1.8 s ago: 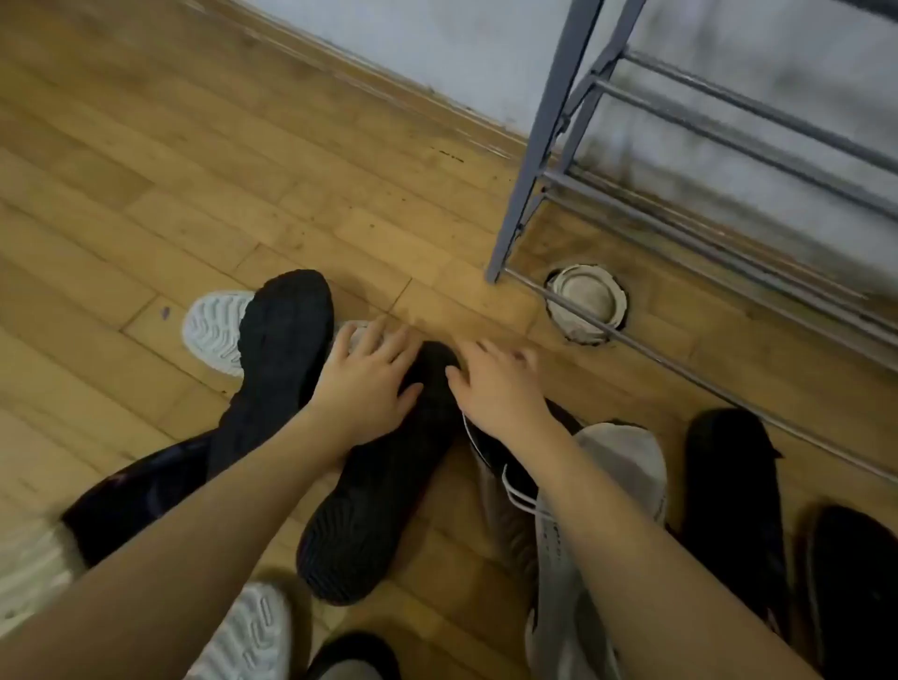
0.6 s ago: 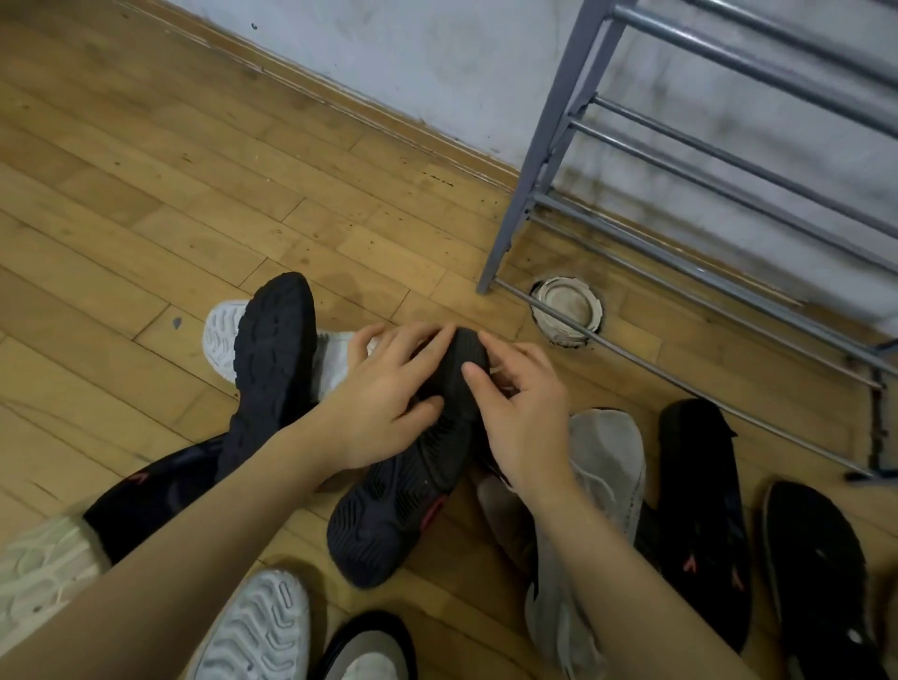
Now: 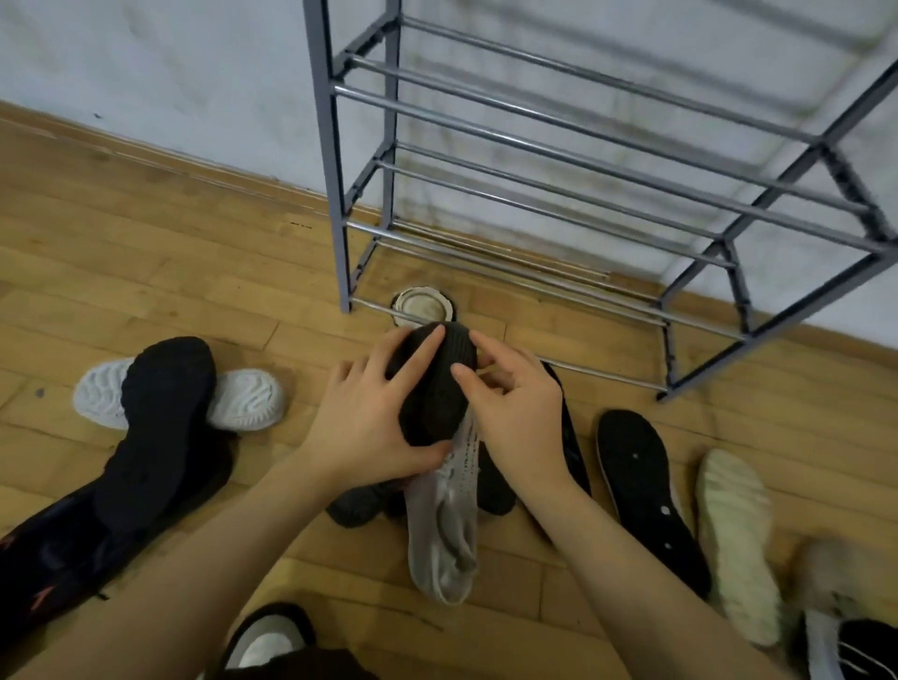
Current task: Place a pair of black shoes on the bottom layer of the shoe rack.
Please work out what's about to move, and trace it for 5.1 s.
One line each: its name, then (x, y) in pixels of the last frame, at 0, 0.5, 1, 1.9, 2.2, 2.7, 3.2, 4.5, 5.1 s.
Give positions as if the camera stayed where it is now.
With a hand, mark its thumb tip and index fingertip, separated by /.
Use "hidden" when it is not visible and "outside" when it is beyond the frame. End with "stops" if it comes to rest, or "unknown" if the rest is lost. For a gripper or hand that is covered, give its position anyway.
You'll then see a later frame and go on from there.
black sneaker with red accents: (428, 414) (599, 433) (520, 413) (505, 415) (567, 411) (553, 439) (546, 448) stops
white knit lace-up sneaker: (443, 512) (443, 512) (443, 512) (443, 512) (443, 512) (443, 512) (441, 502) (267, 483) (262, 476)
black sneaker with white sole and green marks: (375, 418) (375, 418) (375, 418) (375, 418) (375, 418) (375, 418) (375, 418) (375, 418) (407, 432)
left hand: (451, 446)/(442, 326) (634, 446)/(631, 305) (505, 365)/(512, 306) (509, 383)/(498, 351) (561, 388)/(556, 355) (541, 449)/(521, 424) (500, 428)/(491, 381) (259, 434)/(247, 405) (384, 435)/(366, 383)
right hand: (457, 362)/(470, 322) (673, 350)/(675, 302) (531, 313)/(529, 287) (508, 428)/(517, 395) (575, 447)/(592, 402) (568, 493)/(589, 444) (533, 442)/(534, 405) (309, 417)/(308, 382) (400, 463)/(411, 404)

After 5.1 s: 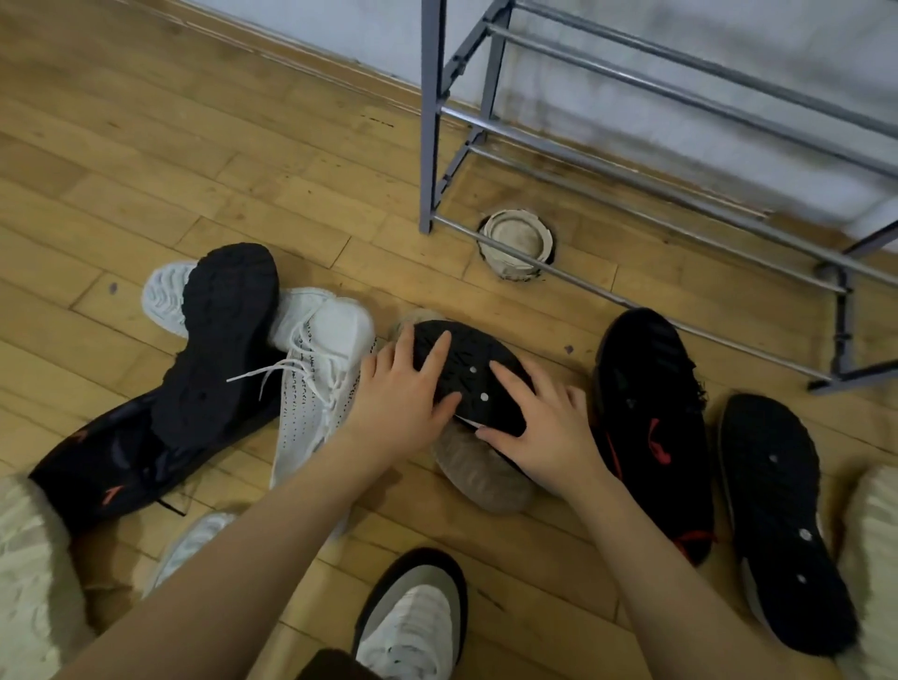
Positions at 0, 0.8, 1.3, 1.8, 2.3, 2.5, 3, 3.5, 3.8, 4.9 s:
black sneaker with white sole and green marks: (484, 386) (471, 404) (532, 385) (557, 392) (540, 407) (527, 381) stops
black sneaker with gray pattern: (217, 344) (217, 344) (217, 344) (217, 344) (217, 344) (217, 344) (239, 324) (249, 305) (393, 299) (565, 376)
left hand: (458, 387)/(444, 323) (473, 327)/(436, 257) (518, 383)/(494, 332) (539, 389)/(543, 362) (490, 408)/(488, 374) (447, 377)/(445, 345) (264, 371)/(224, 322) (246, 365)/(230, 321) (380, 376)/(373, 328) (567, 410)/(552, 361)
right hand: (474, 422)/(493, 353) (492, 395)/(493, 346) (539, 416)/(547, 382) (529, 450)/(551, 408) (515, 446)/(542, 411) (479, 391)/(495, 361) (273, 328)/(276, 302) (259, 315)/(260, 280) (407, 328)/(413, 280) (586, 368)/(585, 335)

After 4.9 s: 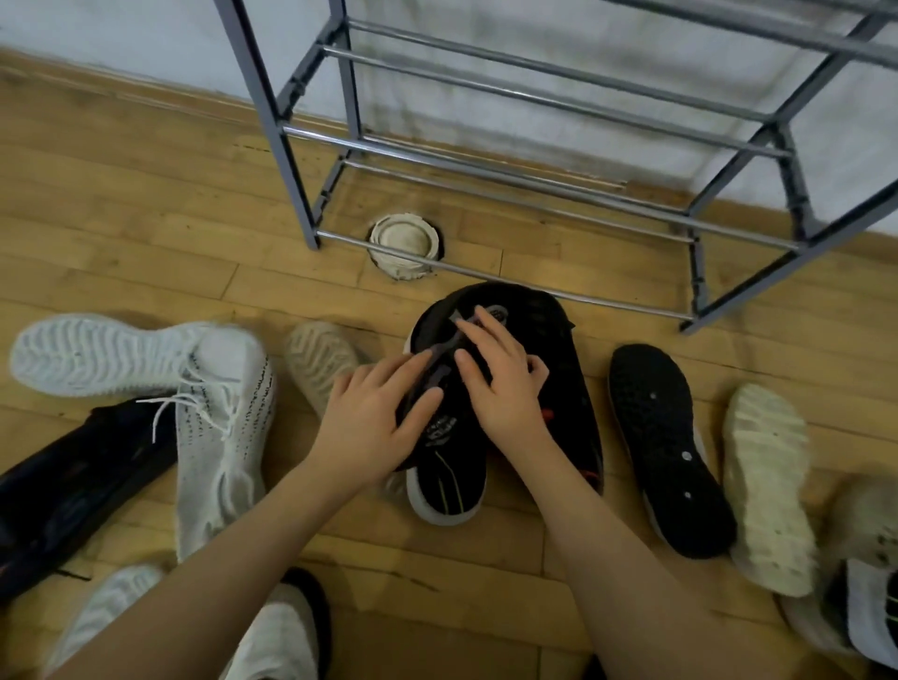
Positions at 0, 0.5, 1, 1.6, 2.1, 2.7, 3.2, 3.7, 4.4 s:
black sneaker with gray pattern: (446, 358) (441, 356) (459, 386) (449, 403) stops
black shoe with orange marks: (77, 484) (77, 484) (77, 484) (77, 484) (94, 483) (73, 481) (33, 464) (210, 360) (614, 403)
left hand: (435, 386)/(429, 346) (435, 423)/(431, 363) (472, 469)/(457, 415) (184, 440)/(180, 397) (105, 528)/(21, 443) (59, 525)/(30, 451) (28, 503)/(20, 424) (208, 406)/(217, 322) (626, 455)/(655, 381)
right hand: (459, 347)/(457, 316) (450, 369)/(456, 332) (486, 396)/(480, 366) (217, 387)/(214, 356) (107, 504)/(52, 428) (81, 494)/(59, 439) (61, 476)/(53, 411) (242, 392)/(259, 323) (642, 472)/(688, 385)

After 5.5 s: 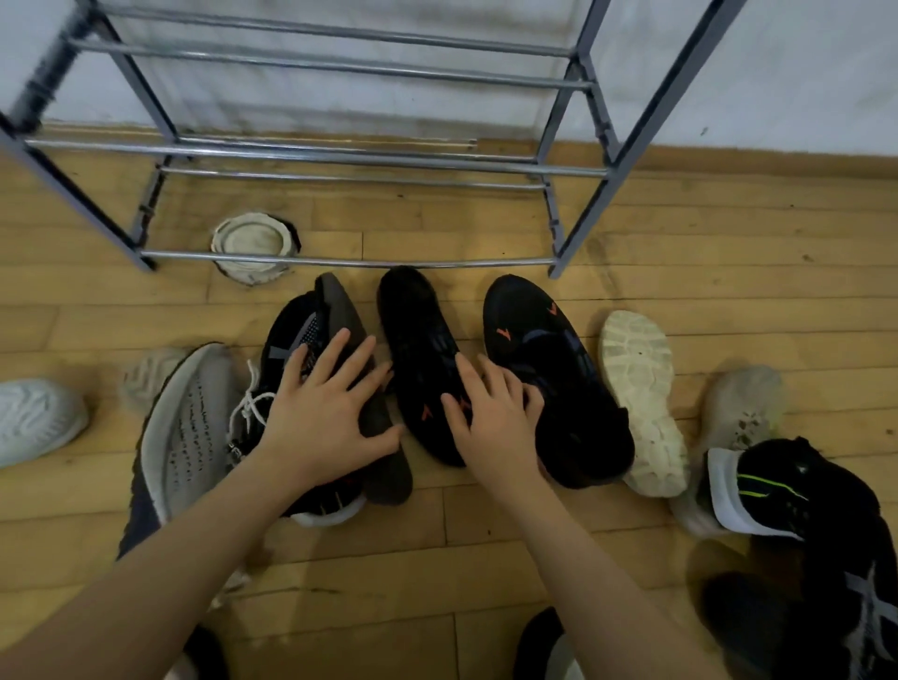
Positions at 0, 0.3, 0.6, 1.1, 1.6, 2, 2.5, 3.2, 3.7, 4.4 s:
black shoe with orange marks: (557, 381) (557, 381) (557, 381) (557, 381) (557, 381) (557, 381) (557, 381) (558, 358) (540, 373) (327, 251)
black shoe with orange marks: (424, 362) (424, 362) (424, 362) (422, 383) (413, 373) (448, 349) (422, 372) (447, 371) (427, 343) (178, 243)
left hand: (406, 425)/(390, 355) (403, 378)/(387, 330) (375, 349)/(368, 317) (420, 321)/(425, 278) (393, 318)/(403, 281) (417, 288)/(430, 266) (379, 305)/(387, 288) (384, 427)/(411, 355) (422, 392)/(403, 326) (189, 299)/(149, 252)
right hand: (449, 391)/(463, 352) (431, 339)/(444, 296) (419, 350)/(430, 309) (429, 355)/(433, 332) (434, 353)/(430, 325) (469, 312)/(463, 288) (452, 320)/(435, 304) (521, 419)/(545, 363) (548, 431)/(543, 385) (311, 302)/(314, 262)

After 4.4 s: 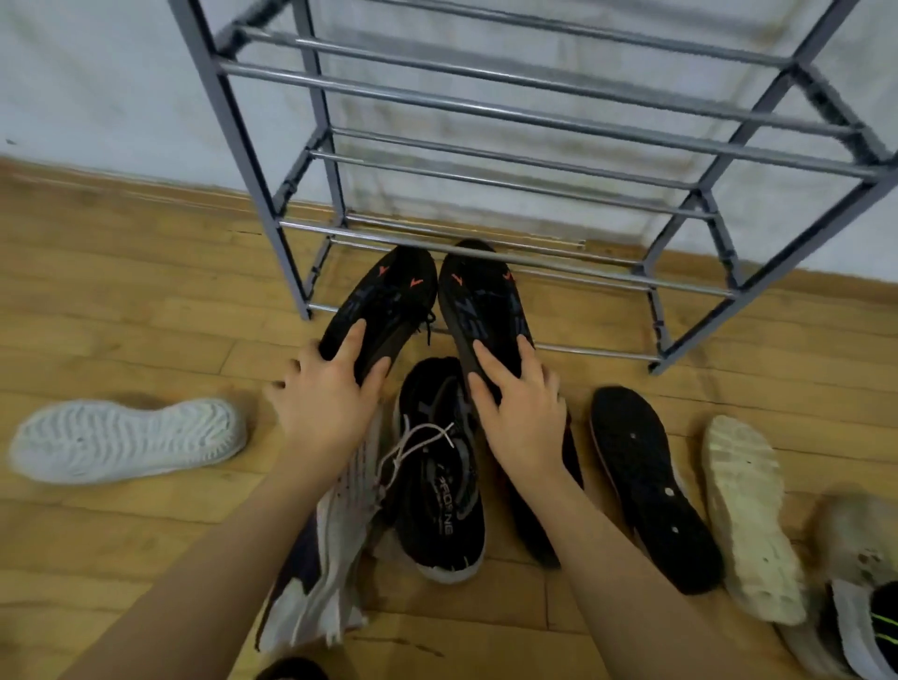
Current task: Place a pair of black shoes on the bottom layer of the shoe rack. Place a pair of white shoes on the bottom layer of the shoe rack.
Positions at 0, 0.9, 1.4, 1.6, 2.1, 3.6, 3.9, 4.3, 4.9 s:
white knit lace-up sneaker: (330, 540) (330, 540) (330, 540) (330, 540) (330, 540) (330, 540) (330, 540) (330, 540) (343, 522)
black shoe with orange marks: (484, 329) (401, 272) (405, 274) (405, 274) (405, 274) (379, 257) stops
black shoe with orange marks: (382, 311) (332, 304) (325, 294) (373, 284) (507, 280) (436, 260) stops
left hand: (384, 357)/(357, 315) (339, 362)/(308, 311) (326, 349)/(310, 302) (373, 347)/(363, 300) (506, 334)/(498, 298) (380, 321)/(385, 283) (379, 322)/(385, 286) (374, 318)/(367, 291) (340, 444)/(331, 415)
right hand: (474, 372)/(477, 338) (376, 322)/(375, 302) (343, 320)/(337, 296) (389, 315)/(386, 288) (527, 305)/(522, 279) (408, 317)/(401, 288) (413, 319)/(406, 295) (415, 321)/(415, 296) (356, 398)/(349, 379)

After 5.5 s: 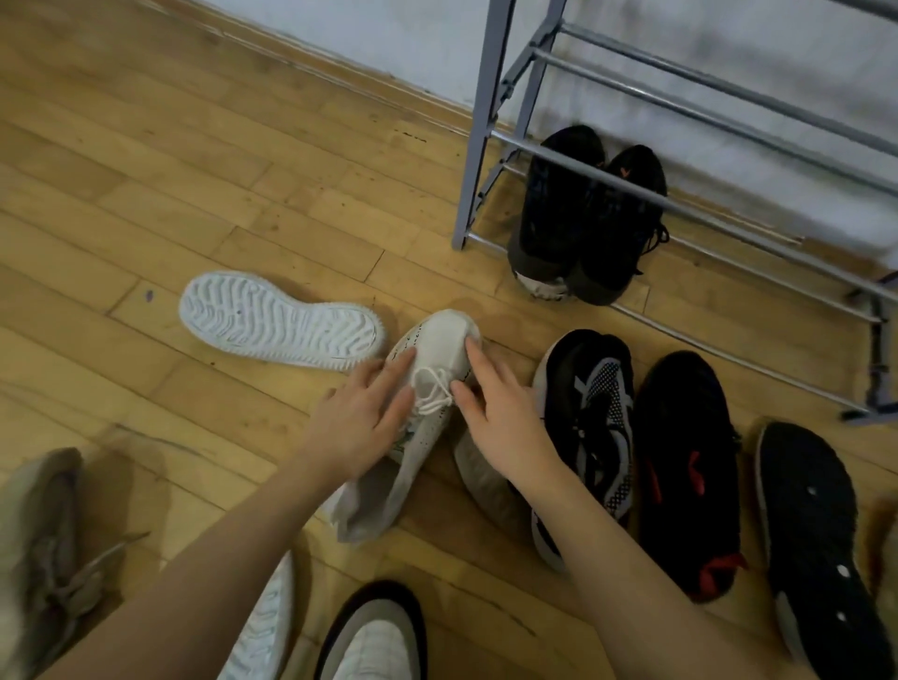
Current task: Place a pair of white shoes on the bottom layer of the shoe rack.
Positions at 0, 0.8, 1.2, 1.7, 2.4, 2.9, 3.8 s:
white knit lace-up sneaker: (410, 421) (446, 421) (446, 413) stops
white sneaker with ribbed sole: (281, 322) (281, 322) (294, 325) (272, 342) (226, 432) (232, 422) (341, 359)
left hand: (412, 389)/(412, 344) (418, 370)/(413, 333) (322, 344)/(301, 306) (281, 338)/(276, 296) (200, 422)/(155, 393) (224, 413)/(171, 386) (321, 384)/(321, 355)
right hand: (452, 377)/(466, 329) (474, 340)/(484, 313) (347, 338)/(363, 298) (319, 385)/(322, 337) (250, 431)/(251, 392) (236, 433)/(229, 379) (348, 398)/(354, 372)

